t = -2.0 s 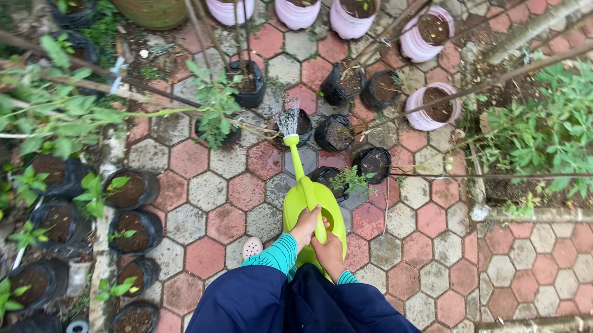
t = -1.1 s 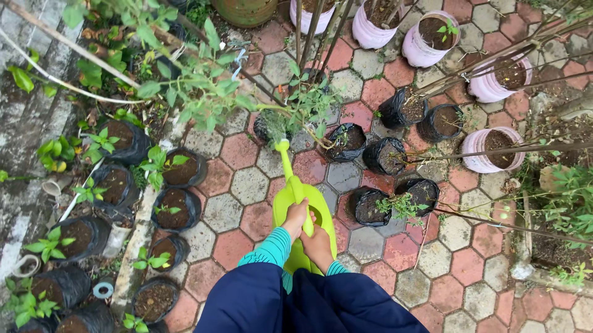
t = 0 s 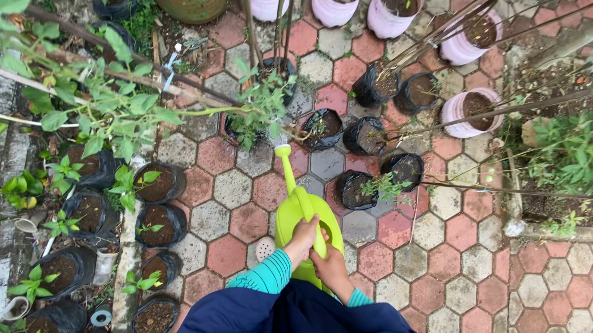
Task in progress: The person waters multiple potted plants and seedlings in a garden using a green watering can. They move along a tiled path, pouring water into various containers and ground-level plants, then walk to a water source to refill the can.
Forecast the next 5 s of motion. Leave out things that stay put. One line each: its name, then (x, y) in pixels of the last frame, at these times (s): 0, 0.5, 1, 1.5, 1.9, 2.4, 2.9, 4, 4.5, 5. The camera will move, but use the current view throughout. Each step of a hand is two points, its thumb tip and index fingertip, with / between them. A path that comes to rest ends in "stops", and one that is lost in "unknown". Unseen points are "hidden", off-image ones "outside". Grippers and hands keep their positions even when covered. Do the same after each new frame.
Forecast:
lime green watering can: (306, 215) (352, 176) (339, 139) (330, 134) (328, 135) (348, 104) outside (357, 26) outside outside
left hand: (316, 215)/(319, 220) (347, 171)/(349, 177) (336, 126)/(341, 133) (329, 127)/(333, 134) (327, 128)/(331, 135) (360, 100)/(361, 106) outside outside outside outside
right hand: (311, 251)/(313, 253) (355, 207)/(356, 204) (343, 149)/(346, 155) (334, 143)/(338, 150) (332, 145)/(336, 153) (369, 151)/(368, 152) (401, 29)/(403, 36) outside outside outside

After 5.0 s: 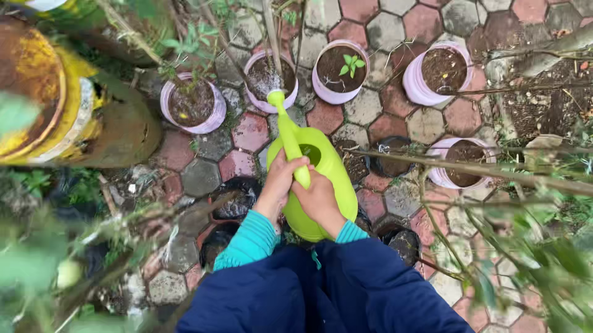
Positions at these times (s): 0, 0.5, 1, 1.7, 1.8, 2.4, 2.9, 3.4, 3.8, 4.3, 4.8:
lime green watering can: (304, 165) (303, 151) (303, 153) (348, 144) (350, 144) (345, 179) (347, 246) (360, 268) (357, 268) (354, 322) outside
left hand: (306, 159)/(302, 144) (305, 145)/(302, 133) (304, 147)/(300, 138) (361, 143)/(360, 133) (365, 140)/(363, 132) (364, 196)/(361, 178) (365, 265)/(363, 246) (365, 283)/(362, 262) (365, 272)/(364, 263) outside outside
right hand: (294, 182)/(299, 175) (293, 167)/(296, 162) (293, 169)/(299, 163) (340, 158)/(340, 162) (343, 156)/(344, 161) (339, 210)/(344, 207) (341, 277)/(352, 269) (345, 299)/(350, 290) (340, 313)/(344, 308) outside outside

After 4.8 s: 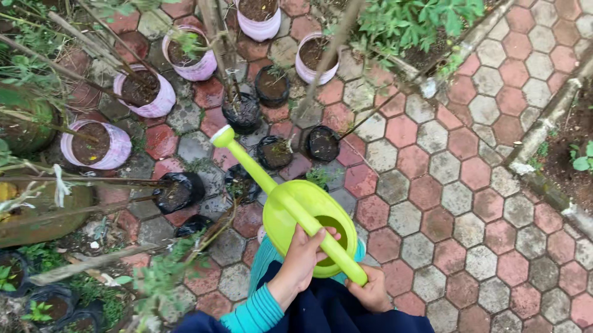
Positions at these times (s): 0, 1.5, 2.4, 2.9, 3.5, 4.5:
lime green watering can: (302, 214) (385, 128) (322, 106) (322, 105) (332, 116) (458, 135)
left hand: (322, 231)/(319, 220) (404, 126)/(399, 125) (325, 94)/(327, 97) (324, 95)/(326, 98) (345, 113)/(339, 112) (515, 130)/(493, 124)
right hand: (348, 282)/(347, 277) (425, 182)/(424, 180) (339, 130)/(341, 135) (334, 123)/(337, 130) (365, 157)/(361, 156) (512, 177)/(512, 173)

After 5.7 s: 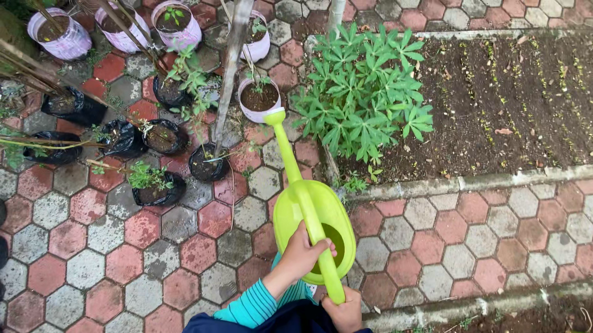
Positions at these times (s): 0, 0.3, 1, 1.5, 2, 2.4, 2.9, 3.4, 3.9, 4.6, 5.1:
lime green watering can: (309, 214) (313, 174) (327, 120) (312, 97) (310, 83) (313, 85) (321, 90) (320, 99) (322, 76) outside outside
left hand: (326, 243)/(321, 226) (332, 183)/(328, 173) (339, 122)/(334, 118) (328, 86)/(321, 85) (318, 67)/(314, 70) (315, 72)/(315, 76) (327, 78)/(331, 80) (324, 89)/(327, 92) (334, 55)/(331, 59) outside outside
right hand: (325, 298)/(324, 294) (326, 242)/(331, 240) (351, 180)/(351, 178) (351, 142)/(354, 141) (353, 111)/(357, 111) (346, 102)/(350, 105) (346, 98)/(355, 100) (345, 109)/(354, 112) (355, 105)/(361, 108) outside outside

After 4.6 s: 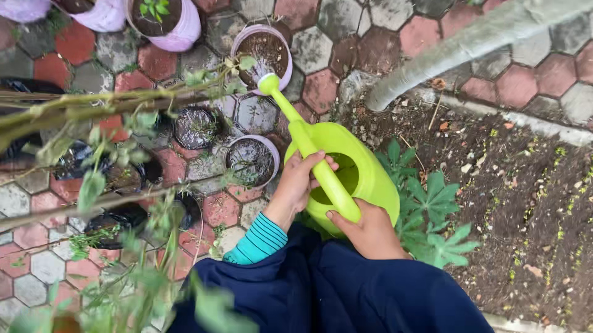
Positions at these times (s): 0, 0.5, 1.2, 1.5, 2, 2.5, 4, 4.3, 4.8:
lime green watering can: (335, 166) (332, 124) (328, 139) (318, 176) (288, 263) (263, 311) outside outside outside
left hand: (319, 155)/(321, 152) (310, 112)/(316, 113) (318, 125)/(322, 125) (331, 190)/(325, 176) (305, 319)/(300, 288) outside outside outside outside
right hand: (331, 218)/(341, 211) (323, 154)/(337, 154) (319, 169)/(331, 171) (327, 244)/(334, 243) outside outside outside outside outside

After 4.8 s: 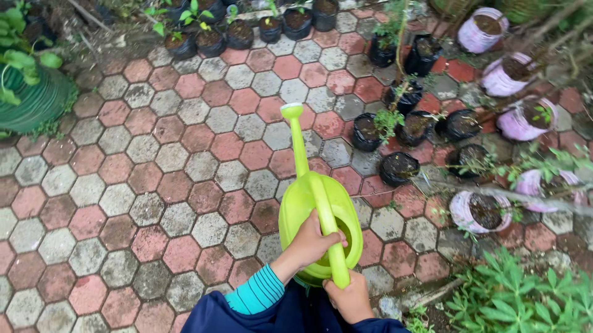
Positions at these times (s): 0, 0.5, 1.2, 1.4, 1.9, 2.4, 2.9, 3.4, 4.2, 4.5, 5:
lime green watering can: (317, 208) (268, 149) (183, 69) (160, 41) (136, 10) (121, 4) (137, 16) (146, 21) (153, 34) (153, 32) (159, 11)
left hand: (341, 235)/(336, 214) (283, 162)/(277, 148) (187, 65)/(185, 58) (167, 40)/(165, 36) (137, 5)/(139, 5) outside (133, 6)/(140, 10) (146, 16)/(151, 20) (153, 27)/(156, 32) (150, 21)/(153, 26) outside
right hand: (325, 281)/(331, 285) (287, 218)/(293, 219) (207, 126)/(210, 127) (185, 98)/(188, 100) (149, 57)/(152, 56) (132, 44)/(132, 45) (136, 43)/(138, 45) (140, 37)/(144, 41) (147, 49)/(150, 53) (152, 61)/(158, 63) (158, 50)/(161, 52)

